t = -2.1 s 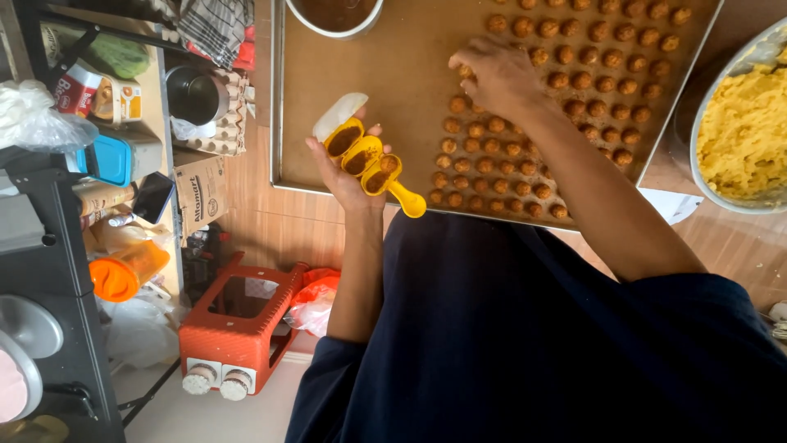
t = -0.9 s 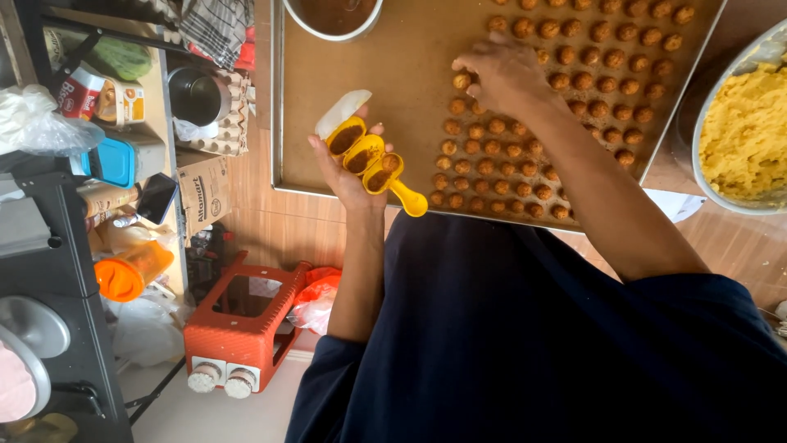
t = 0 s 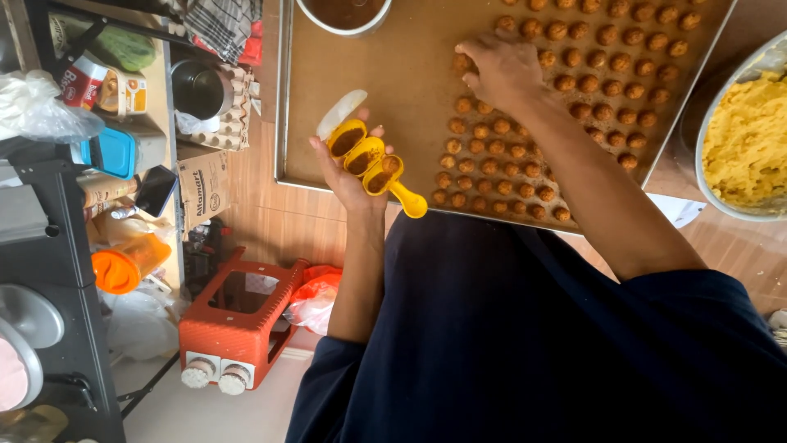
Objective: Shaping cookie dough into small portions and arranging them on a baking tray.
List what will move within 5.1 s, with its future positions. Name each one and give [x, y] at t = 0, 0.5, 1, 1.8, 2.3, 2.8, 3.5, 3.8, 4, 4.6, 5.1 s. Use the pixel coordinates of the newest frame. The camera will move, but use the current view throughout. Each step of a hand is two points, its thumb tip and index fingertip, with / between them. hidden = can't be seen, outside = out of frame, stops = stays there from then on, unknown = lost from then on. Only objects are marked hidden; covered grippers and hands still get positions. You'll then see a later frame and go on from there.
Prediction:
yellow three-cavity mold with clear lid: [365, 156] [365, 156] [368, 153] [383, 153] [375, 151] [362, 159] [361, 159] [365, 159] [374, 153] [368, 160] [382, 159]
brown coated dough ball: [462, 63] [467, 81] stops
brown coated dough ball: [391, 164] [391, 163] [394, 160] [410, 160] [443, 112] [468, 50] stops
left hand: [307, 143]/[344, 110] [309, 143]/[346, 112] [310, 138]/[352, 106] [333, 138]/[360, 99] [320, 138]/[365, 117] [306, 148]/[351, 125] [304, 150]/[346, 126] [310, 146]/[352, 123] [316, 138]/[359, 116] [312, 147]/[357, 122] [325, 144]/[369, 112]
right hand: [465, 77]/[464, 48] [476, 95]/[463, 68] [481, 70]/[478, 50] [403, 173]/[416, 149] [436, 125]/[437, 105] [470, 62]/[463, 38] [476, 67]/[465, 41] [508, 40]/[502, 21] [476, 86]/[476, 72] [465, 89]/[450, 73] [478, 101]/[475, 74]

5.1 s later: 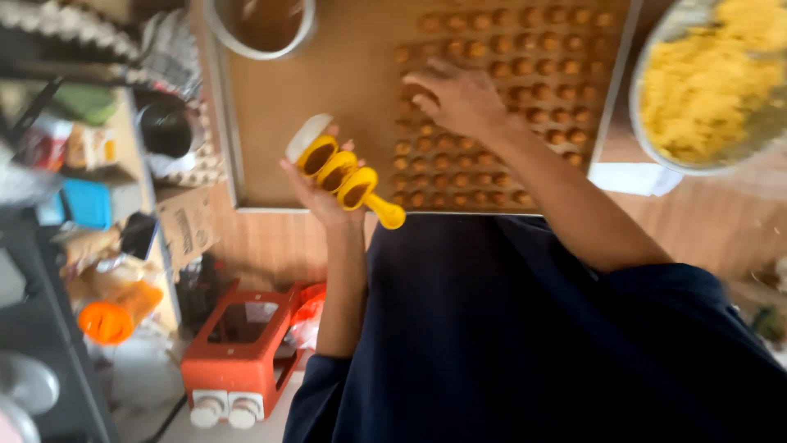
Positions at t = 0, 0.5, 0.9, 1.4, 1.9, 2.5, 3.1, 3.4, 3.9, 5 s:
yellow three-cavity mold with clear lid: [337, 171] [458, 153] [511, 150] [512, 154] [513, 154] [512, 153] [503, 158] stops
left hand: [278, 166]/[317, 129] [410, 114]/[447, 86] [463, 111]/[520, 92] [462, 119]/[515, 95] [467, 116]/[511, 96] [467, 115]/[511, 95] [459, 118]/[502, 100] stops
right hand: [422, 101]/[413, 77] [704, 79]/[712, 59] [642, 102]/[642, 70] [676, 87]/[677, 81] [737, 70]/[722, 60] [661, 112]/[654, 100] [655, 117]/[659, 107] [710, 100]/[694, 90] [749, 80]/[753, 111] [756, 75]/[733, 91]

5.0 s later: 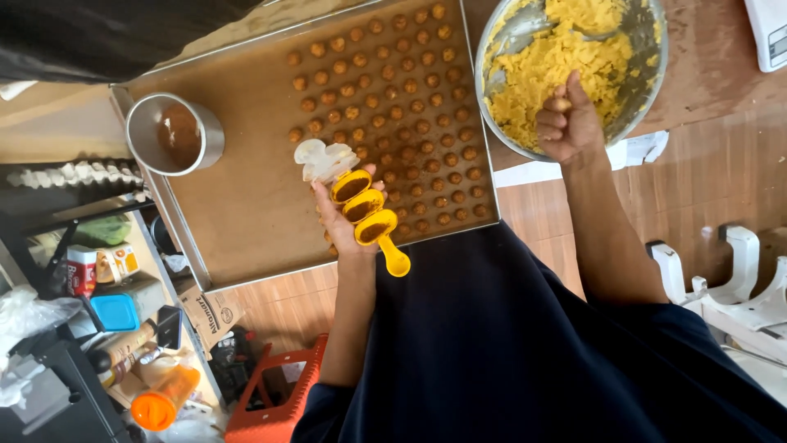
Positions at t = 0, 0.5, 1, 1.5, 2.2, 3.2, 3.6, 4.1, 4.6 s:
yellow three-cavity mold with clear lid: [364, 207] [363, 207] [363, 208] [365, 208] [373, 207] [382, 209] [380, 209] stops
small yellow dough piece: hidden [546, 107] [552, 104] [548, 107] [493, 135] [370, 189] [366, 184] stops
left hand: [309, 188]/[345, 162] [310, 188]/[349, 163] [310, 190]/[347, 164] [311, 188]/[348, 164] [320, 186]/[358, 162] [338, 180]/[379, 170] [327, 187]/[366, 162] [325, 187]/[363, 162] [324, 190]/[359, 164]
right hand: [577, 71]/[562, 91] [565, 75]/[543, 91] [560, 75]/[544, 96] [559, 79]/[532, 89] [499, 111]/[481, 126] [391, 192]/[381, 178] [484, 120]/[475, 117] [536, 149]/[554, 112] [553, 132]/[558, 120]

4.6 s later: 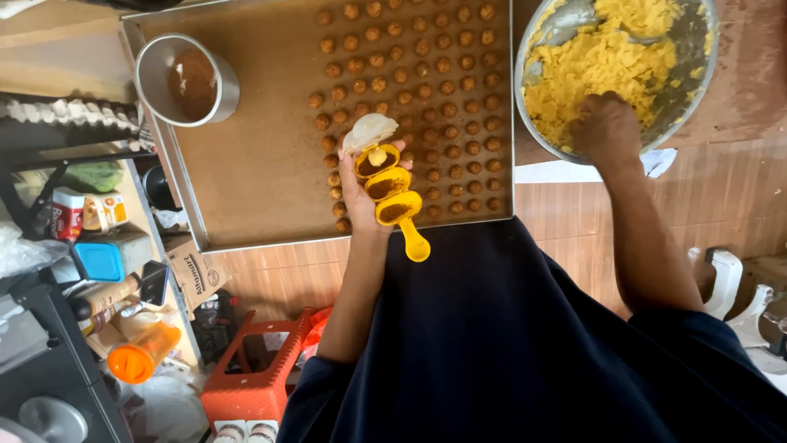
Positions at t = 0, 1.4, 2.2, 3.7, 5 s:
small yellow dough piece: hidden [594, 105] [595, 96] [588, 109] [579, 99]
right hand: [576, 123]/[582, 111] [573, 108]/[583, 87] [576, 100]/[588, 77] [596, 91]/[587, 85] [585, 89]/[579, 85]

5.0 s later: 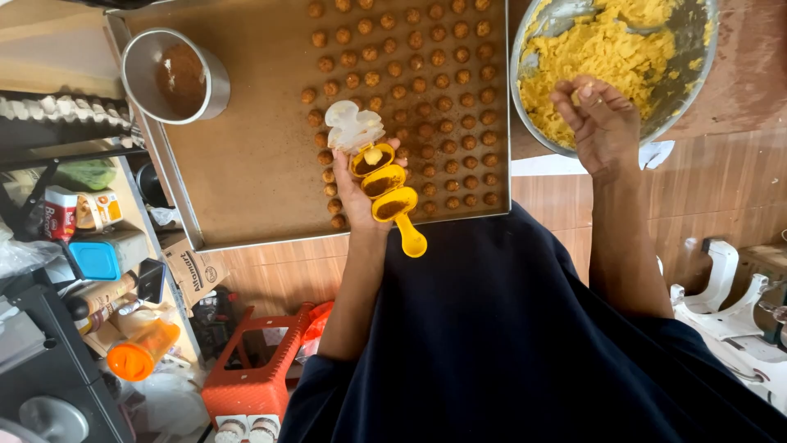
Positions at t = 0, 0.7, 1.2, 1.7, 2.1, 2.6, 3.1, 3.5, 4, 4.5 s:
yellow three-cavity mold with clear lid: [384, 182] [384, 181] [384, 181] [385, 181] [386, 180] [386, 180] [385, 180] [360, 177] [323, 185] [395, 172]
small yellow dough piece: [373, 156] [372, 156] [372, 156] [374, 155] [375, 154] [375, 154] [374, 155] [347, 153] [307, 164] [386, 142]
small yellow dough piece: [578, 96] [583, 91] [575, 98] [581, 99] [586, 100] [584, 91] [547, 107] [523, 120] [493, 126] [421, 167]
left hand: [332, 154]/[372, 131] [332, 154]/[371, 131] [332, 154]/[370, 130] [333, 152]/[372, 130] [335, 152]/[373, 129] [335, 152]/[374, 131] [333, 153]/[371, 131] [303, 158]/[341, 132] [262, 175]/[314, 147] [343, 138]/[393, 117]
right hand: [585, 85]/[578, 81] [591, 81]/[581, 74] [587, 85]/[578, 80] [589, 86]/[582, 78] [595, 84]/[586, 79] [607, 82]/[586, 71] [552, 103]/[549, 90] [523, 114]/[519, 106] [492, 122]/[489, 120] [421, 178]/[426, 165]

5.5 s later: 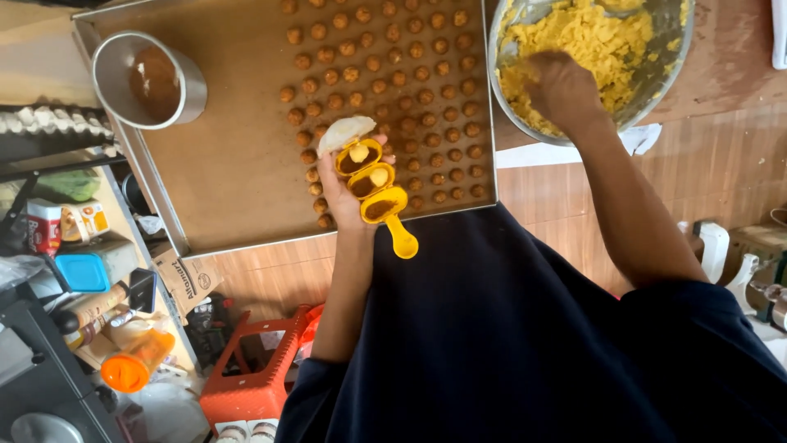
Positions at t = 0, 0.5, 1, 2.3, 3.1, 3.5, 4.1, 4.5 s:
small yellow dough piece: hidden hidden hidden [565, 74] [593, 78] [606, 81] [591, 91] [582, 95]
right hand: [525, 83]/[533, 56] [522, 62]/[515, 24] [505, 82]/[514, 66] [574, 44]/[569, 55] [598, 88]/[585, 77] [628, 45]/[614, 55] [618, 63]/[605, 74] [584, 88]/[591, 93]

